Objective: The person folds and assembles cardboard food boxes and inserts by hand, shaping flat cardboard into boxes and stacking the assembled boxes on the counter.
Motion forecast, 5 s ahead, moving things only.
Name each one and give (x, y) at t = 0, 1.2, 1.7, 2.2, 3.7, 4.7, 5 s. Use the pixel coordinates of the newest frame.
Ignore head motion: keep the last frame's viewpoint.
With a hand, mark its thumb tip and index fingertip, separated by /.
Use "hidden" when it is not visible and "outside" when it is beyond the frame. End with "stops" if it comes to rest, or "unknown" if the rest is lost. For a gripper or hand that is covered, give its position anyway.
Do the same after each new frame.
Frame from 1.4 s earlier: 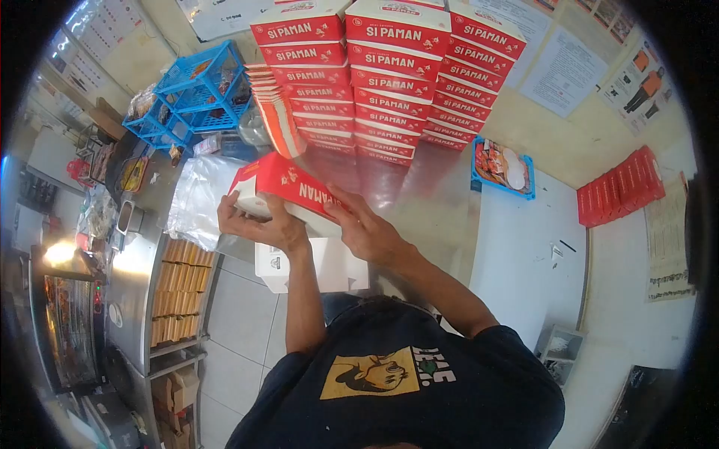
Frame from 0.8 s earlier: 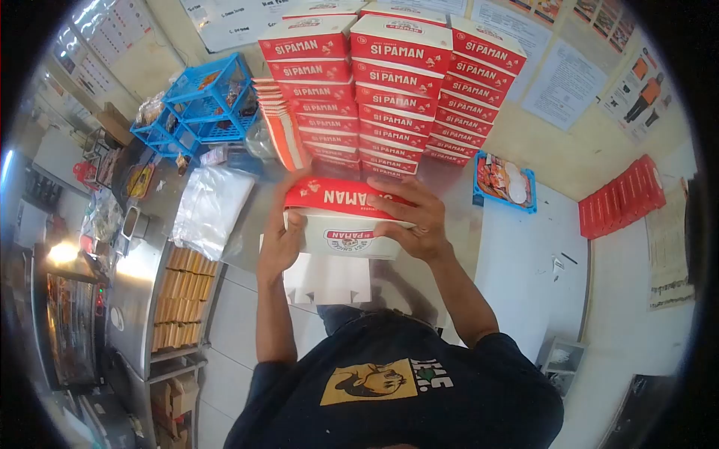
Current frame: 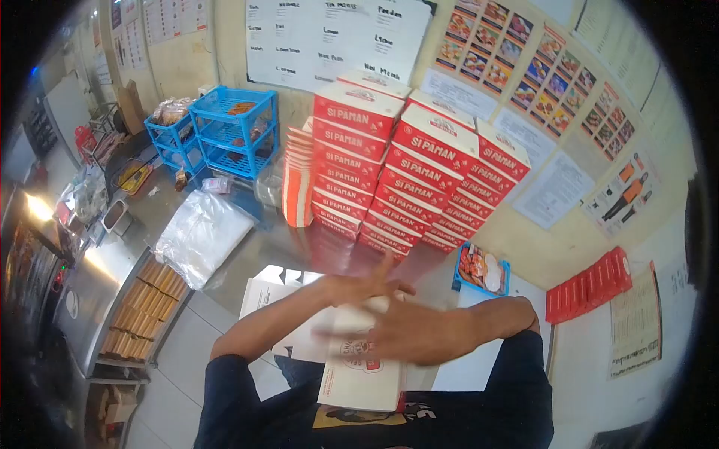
red and white cardboard food box: (365, 354) (377, 74) (378, 73) (378, 73) hidden hidden hidden
red and white cardboard food box: (286, 305) (295, 311) (306, 312) (309, 325) (313, 308) (326, 313) (327, 312)
left hand: (396, 282)/(407, 269) (320, 357)/(329, 342) (311, 307)/(306, 310) (318, 314)/(316, 320) (305, 320)/(301, 319) (308, 316)/(305, 309) (309, 314)/(304, 310)
right hand: (394, 363)/(329, 357) (367, 77)/(372, 43) (357, 346)/(350, 322) (357, 328)/(353, 321) (350, 321)/(363, 318) (358, 317)/(371, 317) (360, 312)/(372, 313)

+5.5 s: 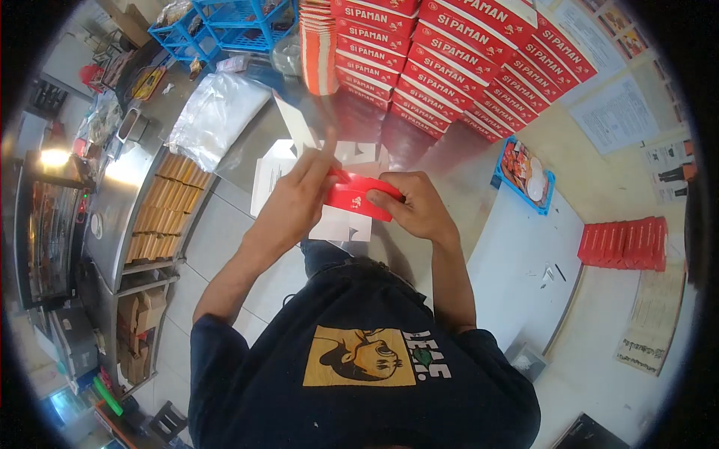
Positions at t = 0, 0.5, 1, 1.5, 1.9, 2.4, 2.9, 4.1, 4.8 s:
red and white cardboard food box: (343, 180) (357, 171) (345, 158) (309, 187) (333, 187) (333, 185) (348, 200) (342, 182) (358, 183)
left hand: (337, 181)/(340, 137) (352, 191)/(364, 151) (349, 222)/(335, 208) (343, 161)/(345, 162) (348, 160)/(355, 163) (377, 180)/(376, 181) (382, 202)/(379, 205) (333, 169)/(329, 165) (331, 171)/(325, 165)
right hand: (369, 195)/(383, 200) (369, 205)/(382, 204) (386, 161)/(416, 151) (367, 191)/(358, 174) (387, 184)/(388, 171) (374, 173)/(379, 164) (390, 192)/(394, 199) (381, 168)/(388, 167) (393, 169)/(389, 177)

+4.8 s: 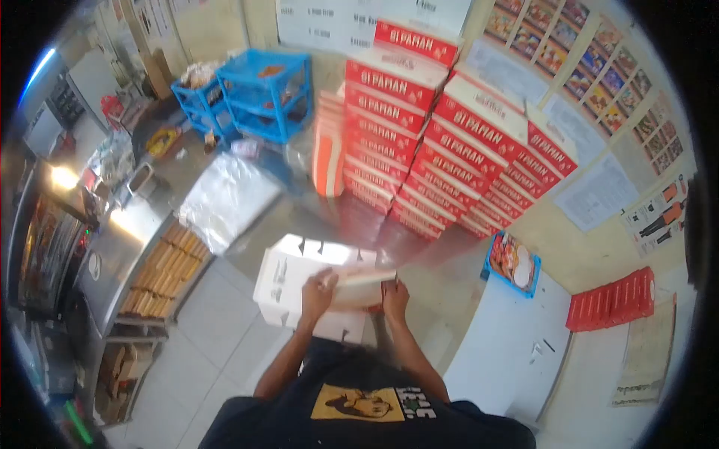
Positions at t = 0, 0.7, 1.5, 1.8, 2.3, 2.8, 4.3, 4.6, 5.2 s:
red and white cardboard food box: (359, 287) (354, 281) (362, 268) (364, 262) (364, 259) (354, 286) (379, 364) (432, 314) (503, 75)
red and white cardboard food box: (301, 286) (301, 286) (301, 286) (301, 286) (301, 286) (301, 286) (301, 286) (301, 286) (315, 279)
left hand: (336, 276)/(330, 269) (334, 286)/(324, 265) (330, 269)/(315, 244) (334, 273)/(314, 243) (337, 277)/(304, 237) (368, 299)/(359, 252) (444, 315)/(450, 289) (405, 311)/(409, 284) (334, 309)/(335, 306)
right hand: (391, 276)/(387, 282) (377, 286)/(383, 280) (388, 285)/(393, 263) (400, 277)/(404, 256) (402, 267)/(410, 247) (375, 299)/(380, 259) (447, 378)/(365, 347) (491, 338)/(442, 261) (517, 79)/(539, 51)

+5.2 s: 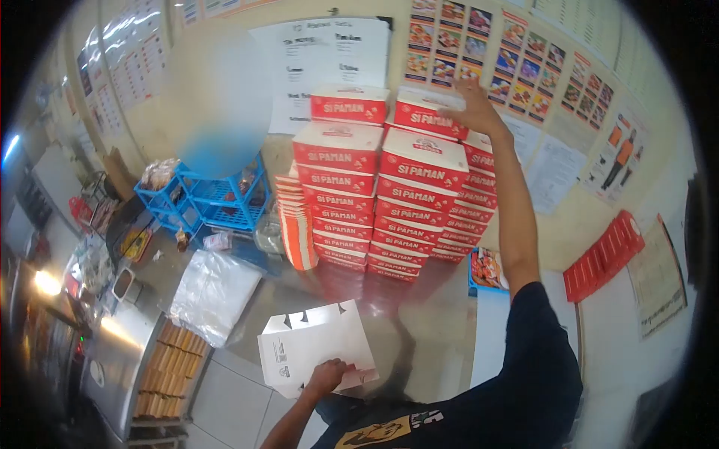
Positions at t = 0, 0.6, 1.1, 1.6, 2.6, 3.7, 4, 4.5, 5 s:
red and white cardboard food box: (430, 112) (474, 147) stops
red and white cardboard food box: (318, 348) (357, 356) (349, 367) (370, 348) (361, 329) (358, 351) (384, 329) (395, 351) (418, 358)
left hand: (343, 370)/(344, 367) (350, 352)/(348, 360) (360, 357)/(358, 357) (336, 352)/(332, 349) (350, 372)/(339, 356) (392, 349)/(385, 346) (412, 366)/(408, 360) (412, 357)/(412, 356) (384, 314)/(383, 303)
right hand: (443, 112)/(456, 77) (379, 358)/(381, 354) (362, 372)/(368, 368) (385, 348)/(394, 346) (390, 337)/(403, 323) (393, 341)/(390, 334) (419, 331)/(424, 344) (415, 351)/(413, 364) (390, 341)/(393, 333)

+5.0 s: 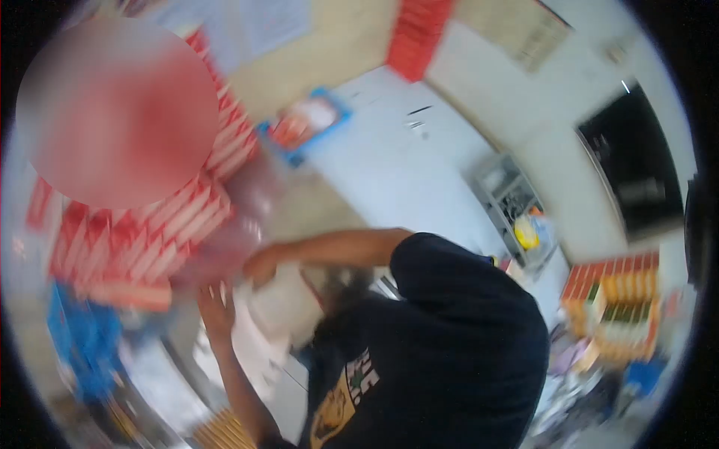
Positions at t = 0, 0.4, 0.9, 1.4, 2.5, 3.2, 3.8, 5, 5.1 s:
red and white cardboard food box: (281, 303) (294, 292) (284, 256) (279, 257) (258, 287) (225, 262) outside hidden hidden
left hand: (228, 286)/(219, 278) (249, 282)/(247, 279) (255, 266)/(246, 262) (269, 279)/(246, 272) (284, 289)/(237, 262) (239, 275)/(186, 276) (290, 347)/(259, 321) (253, 330)/(257, 334) (247, 329)/(253, 335)
right hand: (262, 293)/(260, 280) (261, 281)/(264, 265) (305, 239)/(306, 235) (303, 242)/(301, 228) (269, 278)/(247, 252) (237, 272)/(243, 222) outside (297, 317)/(276, 311) (287, 314)/(271, 309)

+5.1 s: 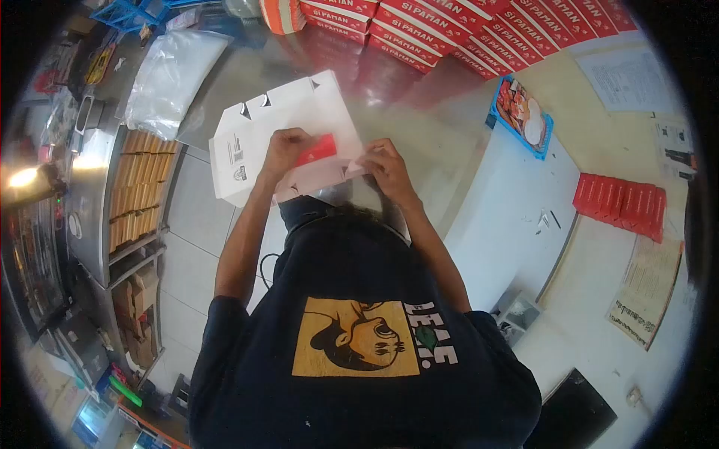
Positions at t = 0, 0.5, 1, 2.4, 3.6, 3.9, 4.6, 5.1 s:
red and white cardboard food box: (290, 139) (289, 133) (275, 145) (284, 148) (296, 135) (290, 140) stops
left hand: (319, 137)/(314, 147) (320, 129)/(316, 141) (323, 146)/(320, 146) (304, 111)/(299, 108) (334, 122)/(338, 128) (334, 126)/(334, 139) stops
right hand: (359, 175)/(355, 154) (345, 139)/(347, 132) (326, 152)/(332, 143) (342, 126)/(344, 111) unknown

